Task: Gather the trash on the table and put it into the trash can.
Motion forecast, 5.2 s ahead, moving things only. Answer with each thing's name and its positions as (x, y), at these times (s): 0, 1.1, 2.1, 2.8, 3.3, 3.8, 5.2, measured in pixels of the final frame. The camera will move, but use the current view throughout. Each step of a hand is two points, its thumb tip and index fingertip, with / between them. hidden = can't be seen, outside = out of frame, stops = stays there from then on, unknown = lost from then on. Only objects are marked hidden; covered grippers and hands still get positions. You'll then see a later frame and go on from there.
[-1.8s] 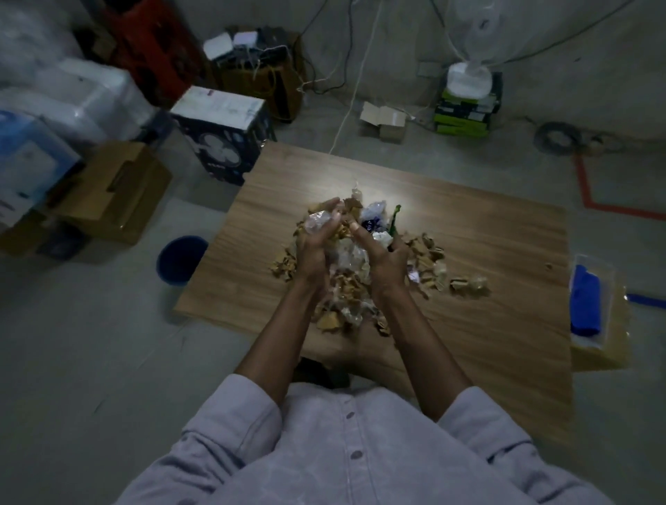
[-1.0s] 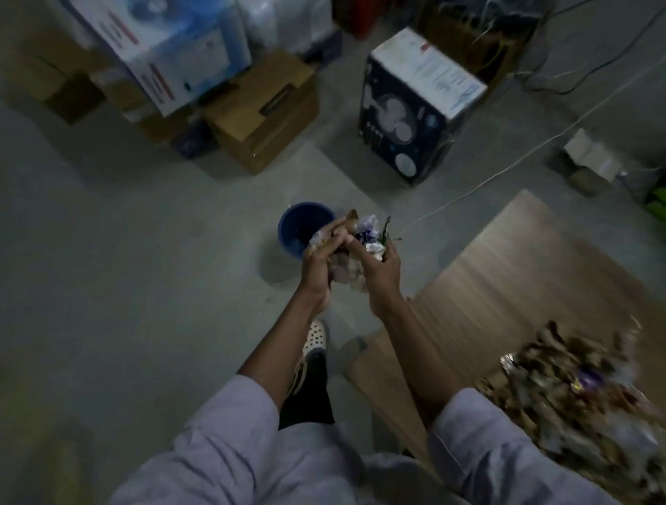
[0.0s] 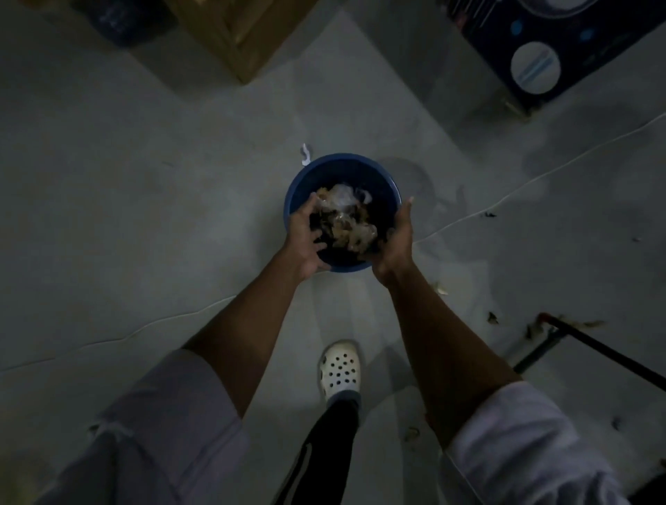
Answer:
bunch of plastic wrappers and scraps: (346, 219) (437, 398) stops

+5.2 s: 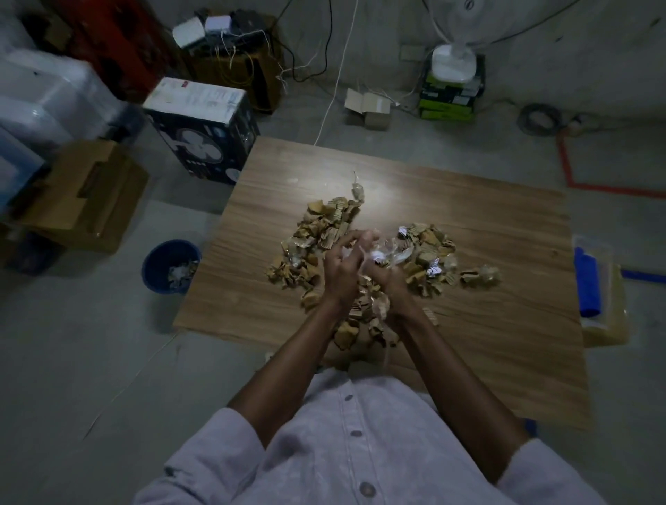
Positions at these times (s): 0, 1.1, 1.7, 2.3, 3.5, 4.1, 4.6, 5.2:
bunch of clear plastic and cardboard scraps: (369, 266) (90, 255) (151, 268) (176, 274) stops
handful of cardboard scraps and paper: hidden hidden hidden hidden hidden (385, 304) (385, 304) (367, 307)
left hand: (367, 235)/(373, 239) outside (110, 251)/(114, 248) (138, 255)/(153, 258) (111, 254)/(115, 253) outside/(36, 264) (225, 290)/(235, 288) (328, 331)/(333, 305)
right hand: (356, 260)/(355, 256) outside/(41, 239) (105, 258)/(121, 253) (155, 248)/(175, 254) (155, 230)/(147, 241) (103, 239)/(88, 249) (275, 278)/(265, 276) (335, 332)/(392, 300)

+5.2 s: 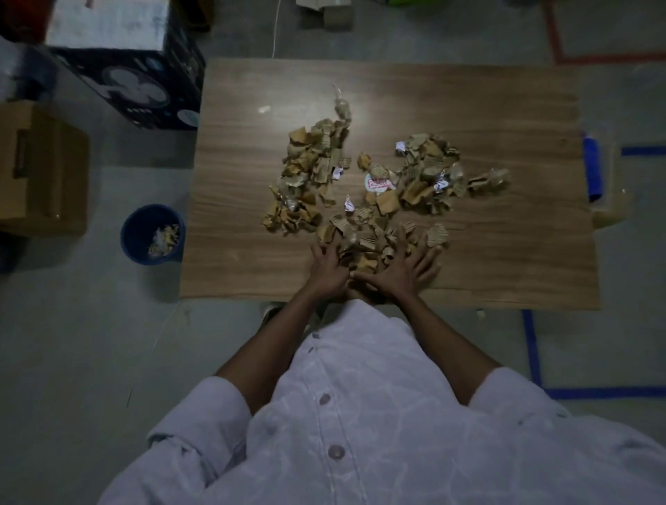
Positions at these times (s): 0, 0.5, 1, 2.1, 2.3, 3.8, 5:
handful of cardboard scraps and paper: (373, 237) (362, 221) (401, 219) (401, 195) (393, 196) (350, 201) (336, 209)
pile of torn cardboard scraps: (309, 167) (309, 167) (309, 167) (309, 167) (309, 167) (342, 144) (340, 130)
left hand: (341, 270)/(340, 244) (336, 250)/(345, 234) (388, 294)/(388, 292) (398, 235)/(391, 211) (392, 230)/(386, 208) (316, 179)/(300, 164) (312, 208)/(316, 203)
right hand: (349, 270)/(401, 226) (365, 235)/(366, 224) (419, 208)/(419, 208) (463, 167)/(489, 163) (419, 177)/(439, 163) (344, 203)/(399, 165) (330, 190)/(337, 180)

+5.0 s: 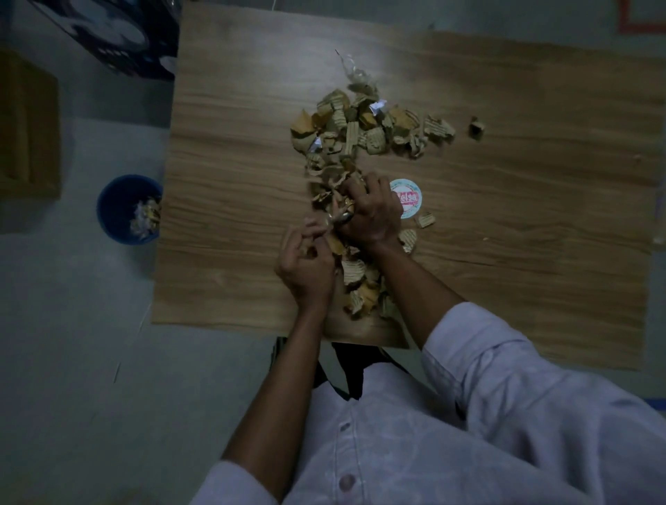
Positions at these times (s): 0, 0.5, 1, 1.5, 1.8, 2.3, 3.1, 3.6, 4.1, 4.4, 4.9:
handful of cardboard scraps and paper: (343, 221) (385, 216) (396, 232) (377, 213) (371, 205) (379, 190) (395, 194) (396, 194) (329, 176) (200, 176) (40, 178)
left hand: (315, 237)/(321, 231) (394, 288)/(367, 239) (356, 235)/(359, 225) (359, 183)/(375, 196) (349, 177)/(369, 187) (333, 171)/(375, 168) (367, 205)/(388, 204) (373, 182)/(401, 188) (303, 187)/(318, 199) (121, 184)/(167, 178) outside
right hand: (338, 206)/(348, 192) (390, 189)/(402, 191) (406, 231)/(409, 229) (375, 227)/(383, 215) (366, 210)/(377, 193) (376, 194)/(398, 185) (419, 181)/(424, 183) (408, 189)/(424, 185) (300, 198)/(318, 174) (121, 206)/(143, 178) outside

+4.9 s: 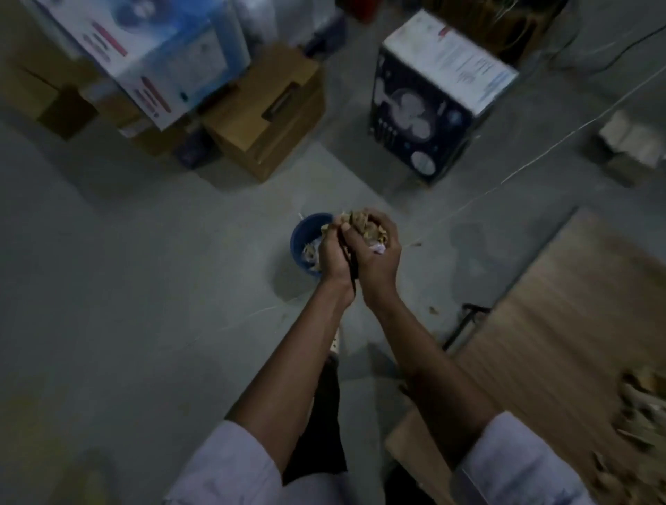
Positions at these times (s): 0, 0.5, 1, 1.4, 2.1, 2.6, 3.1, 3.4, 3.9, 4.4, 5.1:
handful of cardboard scraps and paper: (360, 234) (325, 237) (324, 247) stops
pile of torn cardboard scraps: (643, 406) (643, 406) (643, 406) (643, 406) (643, 406) outside outside (649, 426) (632, 428) (664, 478) (637, 433)
left hand: (345, 221)/(364, 229) (310, 223)/(323, 228) (306, 228)/(315, 232) (439, 274)/(443, 265) outside outside/(614, 501) outside outside outside outside outside
right hand: (345, 226)/(361, 216) (310, 222)/(325, 221) (368, 228)/(349, 231) (500, 276)/(449, 260) outside outside outside outside outside outside outside

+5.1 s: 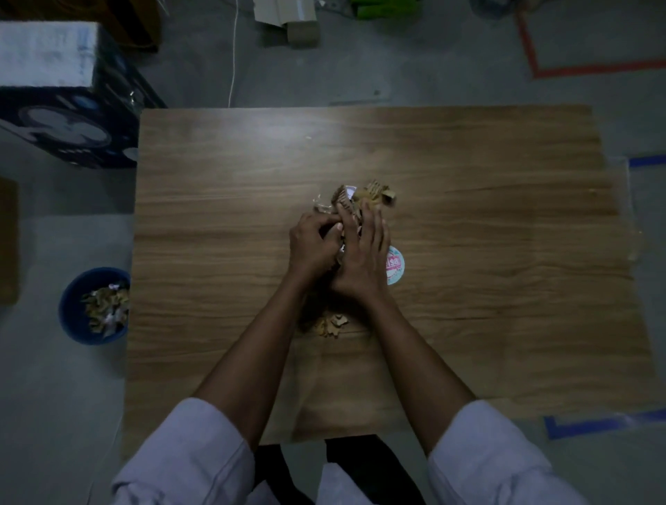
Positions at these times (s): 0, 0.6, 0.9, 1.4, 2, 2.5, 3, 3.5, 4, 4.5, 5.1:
pile of torn cardboard scraps: (341, 239) (323, 253) (330, 258) (390, 316) (424, 339) (422, 351) (251, 335) outside (44, 311) (70, 312) outside
left hand: (337, 228)/(341, 218) (318, 252)/(314, 239) (310, 297)/(290, 280) (356, 342)/(344, 321) (378, 338)/(375, 309) (360, 329)/(369, 319) (211, 326)/(236, 324) outside (32, 323)/(41, 311) (42, 323)/(64, 308) outside
right hand: (324, 258)/(345, 205) (322, 246)/(327, 237) (318, 256)/(334, 231) (400, 302)/(409, 302) (423, 326)/(431, 327) (419, 337)/(421, 332) (243, 313)/(249, 291) outside (32, 306)/(48, 302) (59, 290)/(93, 300) (10, 273)/(7, 287)

